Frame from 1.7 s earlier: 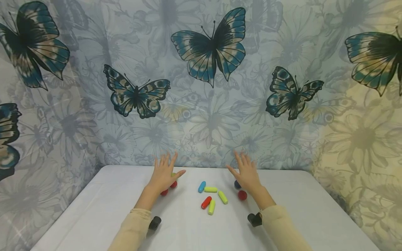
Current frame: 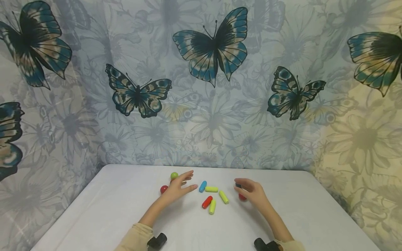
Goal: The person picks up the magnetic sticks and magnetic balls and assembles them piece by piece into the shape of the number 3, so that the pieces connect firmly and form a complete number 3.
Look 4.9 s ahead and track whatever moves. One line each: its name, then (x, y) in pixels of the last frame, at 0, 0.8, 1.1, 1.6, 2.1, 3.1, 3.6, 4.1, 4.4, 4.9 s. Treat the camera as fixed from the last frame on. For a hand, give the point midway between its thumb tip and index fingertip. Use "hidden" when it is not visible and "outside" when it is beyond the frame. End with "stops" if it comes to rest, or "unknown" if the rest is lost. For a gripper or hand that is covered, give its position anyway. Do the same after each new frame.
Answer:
red magnetic stick: (207, 202) (207, 202) (207, 202) (207, 202) (207, 201) (206, 200) (205, 201) (207, 197) (212, 199) (223, 213)
left hand: (200, 179) (207, 192) (208, 196) (211, 200) (212, 201) (211, 203) (210, 202) (211, 199) (216, 201) (227, 214)
right hand: (241, 185) (243, 190) (245, 192) stops

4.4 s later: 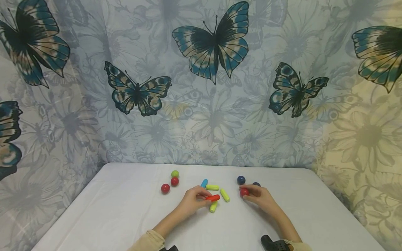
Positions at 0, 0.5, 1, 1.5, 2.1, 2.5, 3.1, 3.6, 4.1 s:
red magnetic stick: (213, 198) (224, 211) (228, 220) (224, 216) (218, 210) (217, 209) stops
red magnetic ball: (244, 192) (244, 192) (244, 192) (244, 192) (244, 192) (244, 192) (241, 194) (238, 198) (235, 203)
left hand: (217, 200) (228, 213) (232, 221) (228, 217) (223, 211) (221, 210) stops

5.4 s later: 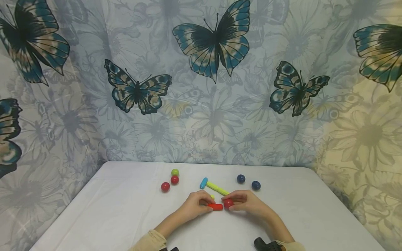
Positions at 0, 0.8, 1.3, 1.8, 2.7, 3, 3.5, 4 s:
left hand: (220, 207) (220, 207) (220, 207) (215, 196) (183, 175) (176, 176) (172, 186) (173, 188)

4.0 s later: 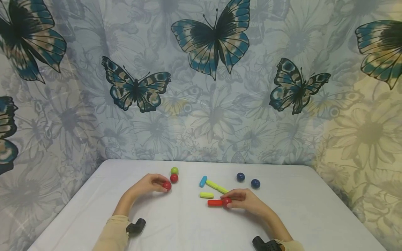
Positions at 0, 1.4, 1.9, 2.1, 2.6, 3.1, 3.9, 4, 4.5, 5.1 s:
red magnetic ball: (167, 186) (196, 199) (199, 201) stops
left hand: (172, 187) (202, 200) (205, 203) (206, 203) (208, 204) (209, 204) (213, 203) (215, 203) (217, 205) (218, 205)

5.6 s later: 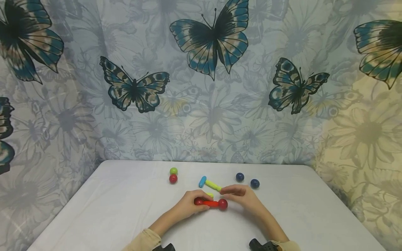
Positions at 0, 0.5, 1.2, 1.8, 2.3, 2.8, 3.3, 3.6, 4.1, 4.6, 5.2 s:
yellow-green magnetic stick: (220, 189) (220, 189) (223, 190) (223, 187) (225, 186) (225, 185) (226, 186) (226, 185) (230, 184) (229, 186) (227, 188)
right hand: (229, 194) (232, 186) (226, 187) (224, 188) (226, 187) (225, 186) (225, 187) (225, 186) (228, 181) (231, 183) (230, 185)

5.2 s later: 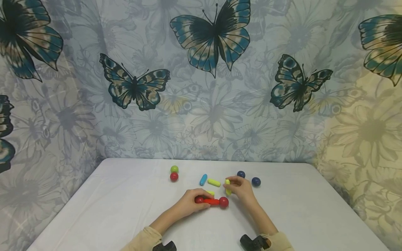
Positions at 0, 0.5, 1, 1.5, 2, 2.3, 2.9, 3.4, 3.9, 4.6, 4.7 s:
yellow-green magnetic stick: (228, 187) (225, 188) (225, 190) (224, 192) (225, 193) stops
right hand: (231, 183) (229, 185) (229, 185) (229, 187) (229, 189) (229, 189) (229, 182) (219, 186) (216, 192) (219, 189) (220, 188)

